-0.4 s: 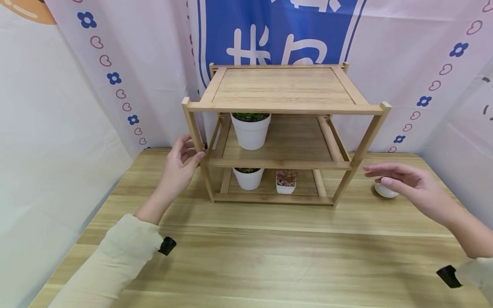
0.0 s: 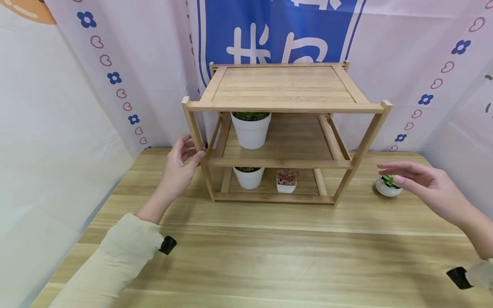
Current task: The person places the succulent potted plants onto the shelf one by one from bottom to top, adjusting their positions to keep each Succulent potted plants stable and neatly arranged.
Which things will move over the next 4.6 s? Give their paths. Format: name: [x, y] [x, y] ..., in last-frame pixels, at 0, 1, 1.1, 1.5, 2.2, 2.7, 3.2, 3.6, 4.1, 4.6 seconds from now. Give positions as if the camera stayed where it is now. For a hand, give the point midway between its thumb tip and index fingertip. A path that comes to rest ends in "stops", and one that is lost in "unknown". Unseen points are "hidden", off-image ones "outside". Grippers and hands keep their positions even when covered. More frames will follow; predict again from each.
right hand: [380, 172] [398, 175] [400, 175] [404, 174] [407, 181] [400, 181] [402, 180] [397, 180] [389, 183] [383, 185]

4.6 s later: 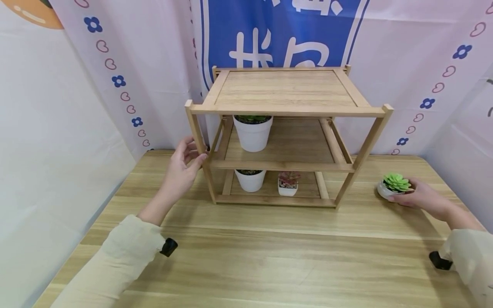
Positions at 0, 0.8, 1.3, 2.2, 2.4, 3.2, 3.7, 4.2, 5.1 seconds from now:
green succulent in small round white pot: [394, 187] [393, 186] [395, 182] [398, 184] [396, 186] [394, 184] [391, 183] [386, 182] [372, 174]
right hand: [385, 188] [381, 187] [385, 183] [387, 186] [386, 189] [384, 186] [381, 185] [377, 187] [363, 179]

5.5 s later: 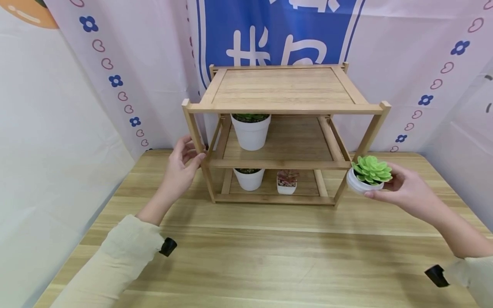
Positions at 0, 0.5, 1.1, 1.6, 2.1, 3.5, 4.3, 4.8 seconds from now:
green succulent in small round white pot: [369, 175] [359, 171] [331, 163] [319, 152] [309, 143] [299, 133] stops
right hand: [359, 181] [349, 176] [323, 167] [311, 156] [301, 146] [292, 134] stops

